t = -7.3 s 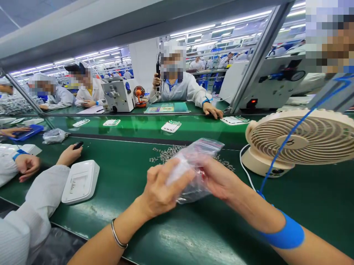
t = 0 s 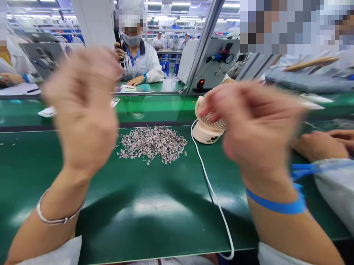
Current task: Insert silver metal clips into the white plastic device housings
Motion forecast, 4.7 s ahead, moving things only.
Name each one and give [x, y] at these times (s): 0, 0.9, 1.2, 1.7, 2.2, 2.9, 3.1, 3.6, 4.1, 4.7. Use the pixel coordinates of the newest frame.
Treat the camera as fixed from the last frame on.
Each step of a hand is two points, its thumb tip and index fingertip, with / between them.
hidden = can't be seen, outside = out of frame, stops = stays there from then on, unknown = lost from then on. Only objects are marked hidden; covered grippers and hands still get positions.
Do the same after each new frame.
left hand: [124, 72]/[136, 75] [183, 158]/[190, 171] [171, 148]/[180, 154] [173, 151]/[174, 154] [173, 152]/[175, 155] [172, 151]/[171, 156] [172, 155]/[173, 157] [174, 147]/[172, 156] [172, 148]/[171, 157] [175, 153]/[174, 158]
right hand: [227, 102]/[211, 115] [182, 150]/[175, 149] [180, 149]/[178, 152] [176, 152]/[176, 157] [177, 150]/[173, 153] [175, 152]/[175, 158] stops

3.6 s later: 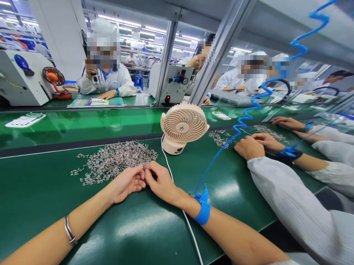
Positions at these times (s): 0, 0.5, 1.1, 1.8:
left hand: [144, 165]/[143, 175] [143, 167]/[142, 177] [146, 173]/[144, 178] [144, 166]/[140, 177]

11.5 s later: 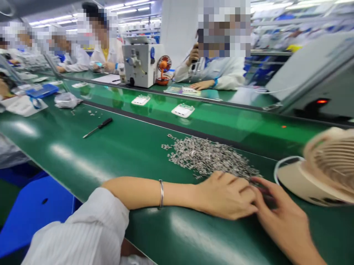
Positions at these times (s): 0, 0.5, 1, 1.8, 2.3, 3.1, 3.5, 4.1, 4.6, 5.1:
pile of silver metal clips: [210, 158] [211, 155] [216, 159] [222, 160] [211, 156] [220, 161] [208, 151] [214, 149] [212, 147] [216, 155]
left hand: [258, 208]/[248, 192] [231, 176]/[216, 152] [197, 143]/[195, 146] [230, 163]/[238, 163] [214, 167]/[223, 164] [211, 143]/[205, 146] [208, 138]/[203, 138] [205, 152]/[198, 152] [211, 148]/[202, 152] [216, 150]/[207, 154]
right hand: [250, 186]/[248, 179] [229, 185]/[228, 170] [234, 185]/[232, 172] [245, 183]/[241, 172] [237, 183]/[229, 169] [270, 183]/[260, 182] [270, 176]/[260, 174] [246, 168]/[255, 161] [235, 174]/[241, 167] [269, 175]/[258, 175]

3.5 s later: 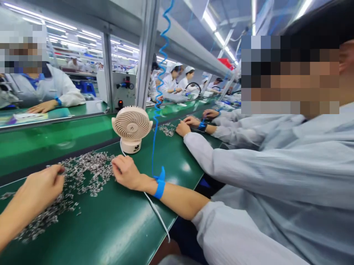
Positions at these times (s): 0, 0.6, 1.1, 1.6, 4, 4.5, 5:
left hand: [61, 172]/[63, 172] [75, 183]/[72, 186] [73, 177]/[68, 187] [74, 177]/[72, 186] unknown
right hand: [114, 164]/[112, 167] [105, 170]/[108, 160] [105, 178]/[107, 169] [113, 165]/[111, 169] unknown

